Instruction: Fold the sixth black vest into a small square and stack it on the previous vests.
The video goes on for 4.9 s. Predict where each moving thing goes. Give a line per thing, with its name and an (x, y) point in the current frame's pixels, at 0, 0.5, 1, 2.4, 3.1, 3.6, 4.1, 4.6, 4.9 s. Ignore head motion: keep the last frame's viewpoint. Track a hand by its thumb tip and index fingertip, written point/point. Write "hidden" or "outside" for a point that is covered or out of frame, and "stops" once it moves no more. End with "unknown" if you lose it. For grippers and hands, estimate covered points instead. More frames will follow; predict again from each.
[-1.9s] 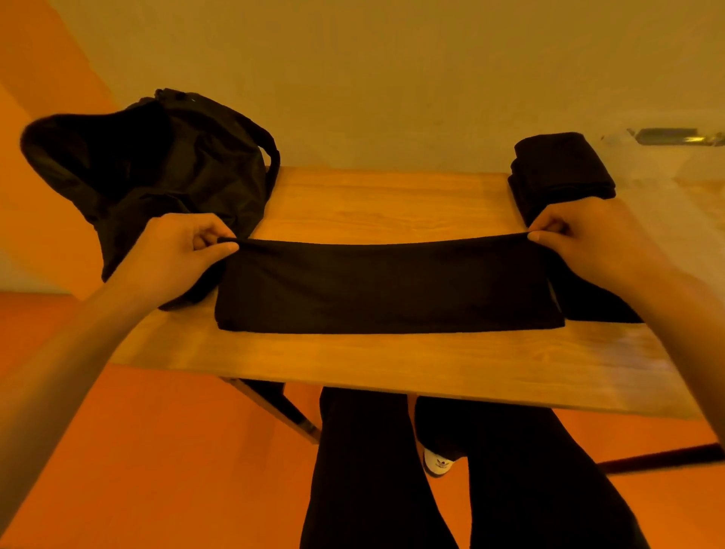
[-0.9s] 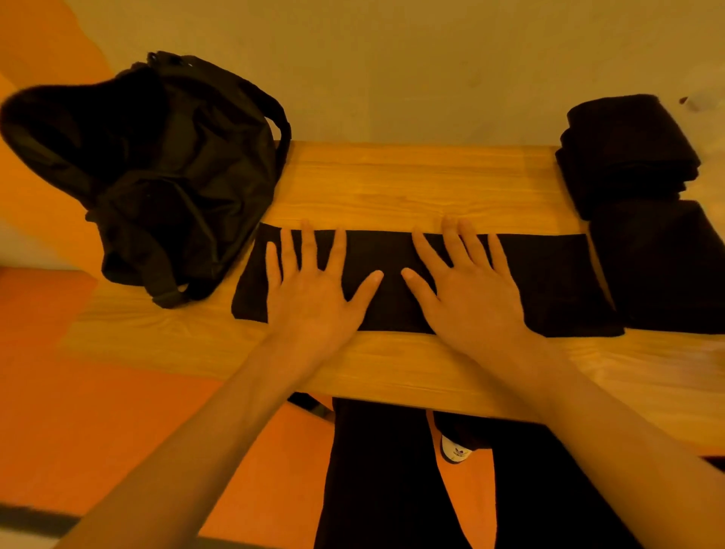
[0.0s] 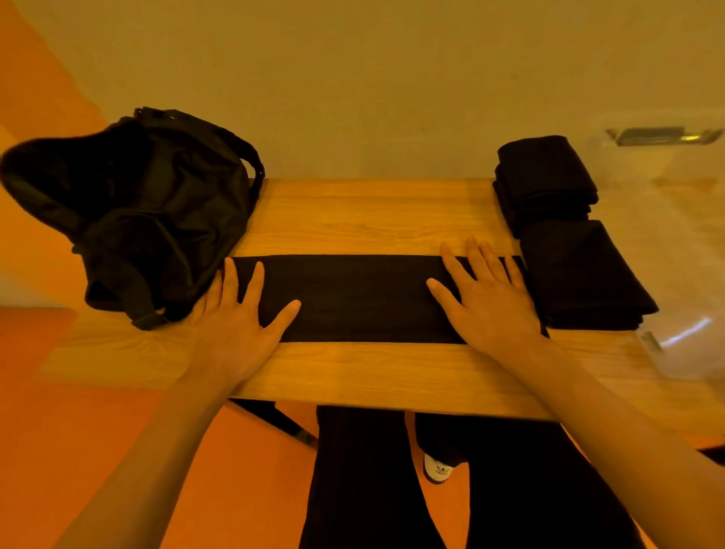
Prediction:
black vest: (372, 299) (369, 312) (376, 308) (386, 298) (403, 268) (402, 265) (404, 286) (409, 308) (416, 339)
left hand: (293, 300)/(256, 260) (327, 308)/(290, 264) (323, 280)/(297, 241) (399, 229)/(365, 198) (441, 222)/(434, 180) (434, 208)/(429, 177) (382, 428)/(388, 365) (365, 419)/(378, 401) (373, 462)/(383, 442)
right hand: (434, 279)/(446, 241) (394, 309)/(403, 257) (431, 350)/(442, 289) (386, 372)/(368, 307) (347, 332)/(368, 278) (357, 325)/(370, 268) (426, 426)/(422, 357) (471, 434)/(454, 403) (505, 465)/(473, 424)

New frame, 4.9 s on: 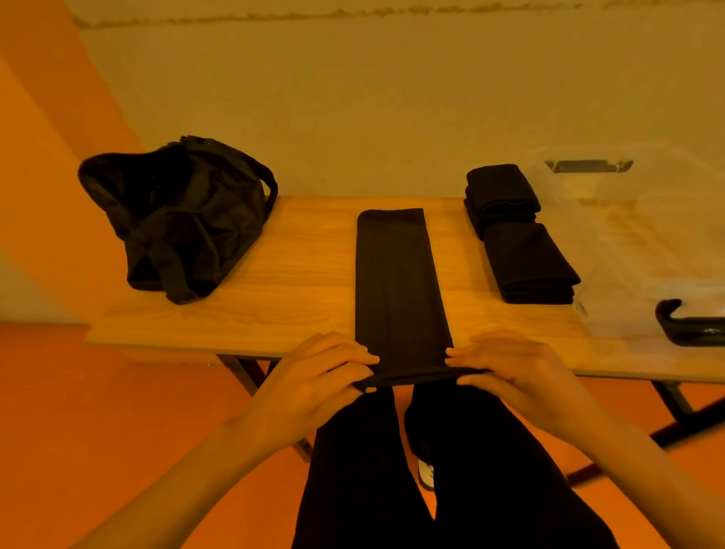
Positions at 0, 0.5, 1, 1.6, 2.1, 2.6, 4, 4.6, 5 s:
black vest: (399, 292) (397, 276) (397, 273) (397, 272) (396, 272) (396, 271) (395, 265) (396, 258) (398, 291)
left hand: (366, 384)/(373, 374) (368, 276)/(370, 294) (369, 264)/(367, 278) (362, 275)/(362, 274) (362, 271)/(363, 264) (364, 267)/(363, 268) (400, 317)/(386, 281) (363, 250)/(351, 235) (367, 220)/(357, 214)
right hand: (462, 374)/(442, 359) (430, 275)/(437, 299) (422, 272)/(430, 281) (429, 271)/(430, 270) (430, 268)/(430, 269) (430, 266)/(431, 265) (403, 293)/(408, 263) (421, 237)/(429, 224) (405, 215)/(422, 211)

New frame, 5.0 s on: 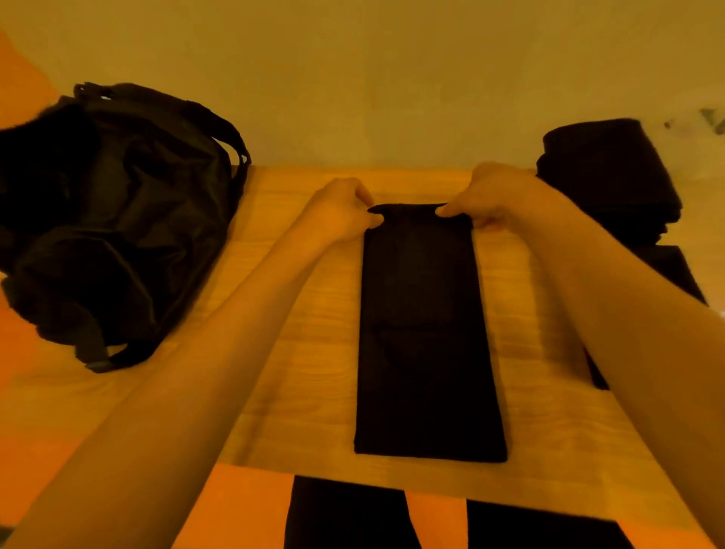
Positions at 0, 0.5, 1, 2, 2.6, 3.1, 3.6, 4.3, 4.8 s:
black vest: (424, 331) (424, 329) (424, 351) (425, 353) (425, 356) (427, 361) (428, 360) (427, 367) (436, 361)
left hand: (381, 215)/(366, 199) (392, 207)/(381, 197) (382, 284)/(398, 256) (386, 312)/(394, 301) (380, 322)/(383, 318) (445, 282)/(448, 231) (461, 311)/(473, 263) (464, 334)/(481, 295) (454, 306)/(452, 249)
right hand: (438, 207)/(464, 198) (437, 207)/(444, 201) (457, 291)/(447, 268) (465, 303)/(462, 296) (474, 312)/(469, 309) (475, 326)/(469, 325) (488, 272)/(480, 284) (484, 278)/(484, 282) (505, 264)/(496, 252)

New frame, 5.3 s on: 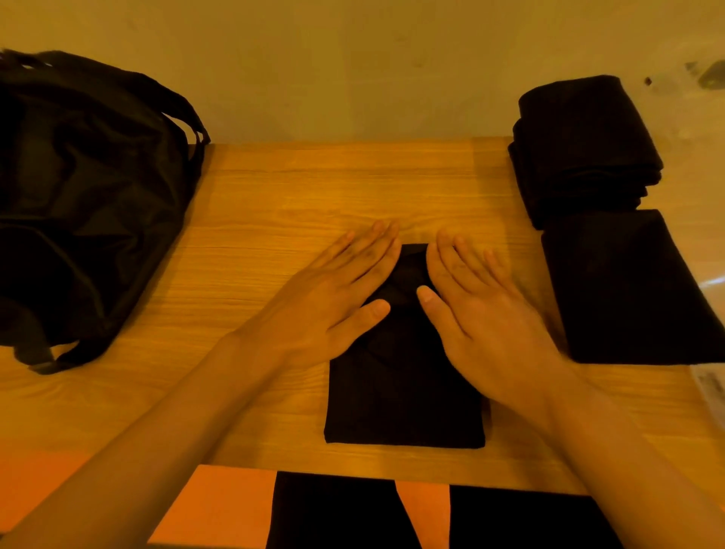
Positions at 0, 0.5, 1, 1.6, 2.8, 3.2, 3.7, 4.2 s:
black vest: (403, 345) (403, 349) (398, 346) (400, 360) (401, 354) (399, 364) stops
left hand: (390, 295)/(395, 240) (395, 304)/(374, 237) (342, 360)/(323, 351) (342, 418)/(329, 446) (349, 312)/(355, 277) (347, 332)/(350, 322) (423, 297)/(411, 226) (377, 257)/(378, 207)
right hand: (424, 290)/(428, 241) (409, 281)/(420, 229) (450, 367)/(462, 330) (463, 414)/(464, 431) (444, 313)/(444, 288) (461, 342)/(458, 320) (458, 271)/(453, 239) (457, 272)/(460, 227)

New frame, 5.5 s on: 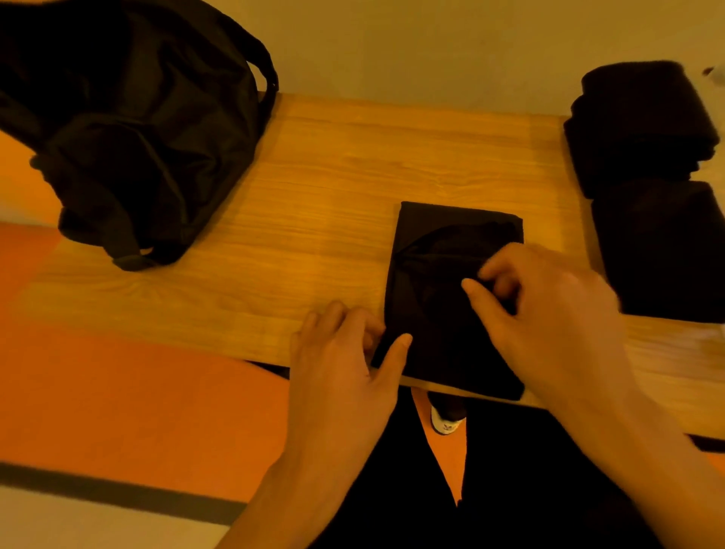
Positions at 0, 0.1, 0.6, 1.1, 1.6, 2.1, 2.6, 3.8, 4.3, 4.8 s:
black vest: (447, 297) (453, 298) (456, 300) (455, 306) (456, 305) (459, 303) (456, 300) (460, 310) stops
left hand: (409, 333)/(389, 342) (404, 330)/(389, 339) (399, 339)/(386, 362) (398, 338)/(388, 354) (410, 288)/(398, 299) (422, 281)/(402, 282) (411, 279)/(395, 272) (467, 277)/(452, 209) (464, 253)/(456, 202) (399, 403)/(401, 363)
right hand: (464, 286)/(475, 280) (483, 319)/(507, 306) (500, 363)/(527, 331) (499, 369)/(521, 336) (498, 318)/(525, 285) (508, 317)/(524, 302) (503, 307)/(522, 285) (477, 276)/(500, 223) (482, 240)/(508, 199) (482, 424)/(490, 374)

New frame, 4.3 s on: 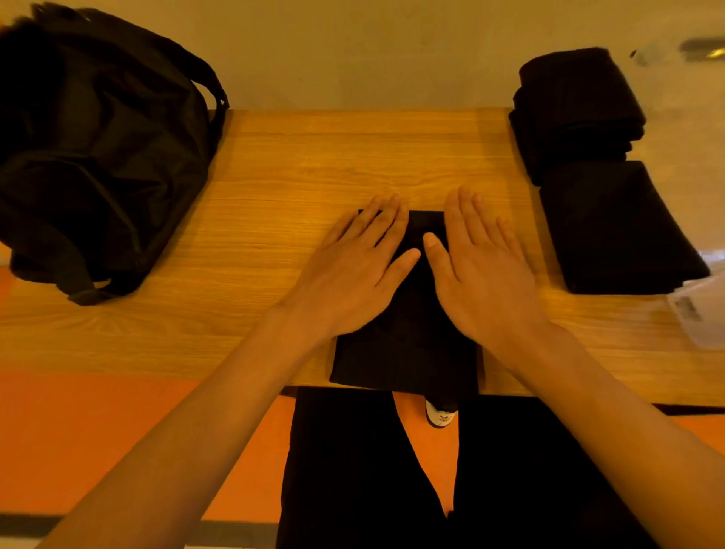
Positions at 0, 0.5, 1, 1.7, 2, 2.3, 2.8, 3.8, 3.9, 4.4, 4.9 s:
black vest: (412, 306) (411, 304) (412, 310) (432, 326) (430, 298) (419, 276) (414, 281) (392, 289) (409, 291) (416, 287) (413, 286)
left hand: (415, 250)/(405, 201) (366, 404)/(365, 364) (349, 384)/(362, 363) (389, 343)/(394, 334) (387, 265)/(389, 265) (376, 230)/(374, 236) (371, 227)/(363, 238) (351, 255)/(346, 213) (412, 270)/(393, 207) (392, 252)/(381, 203) (367, 232)/(369, 228)
right hand: (431, 236)/(455, 193) (446, 414)/(451, 365) (462, 393)/(454, 350) (498, 360)/(489, 348) (477, 279)/(467, 284) (451, 232)/(447, 235) (454, 237)/(450, 230) (402, 272)/(392, 220) (421, 269)/(413, 213) (452, 267)/(463, 216) (454, 254)/(445, 222)

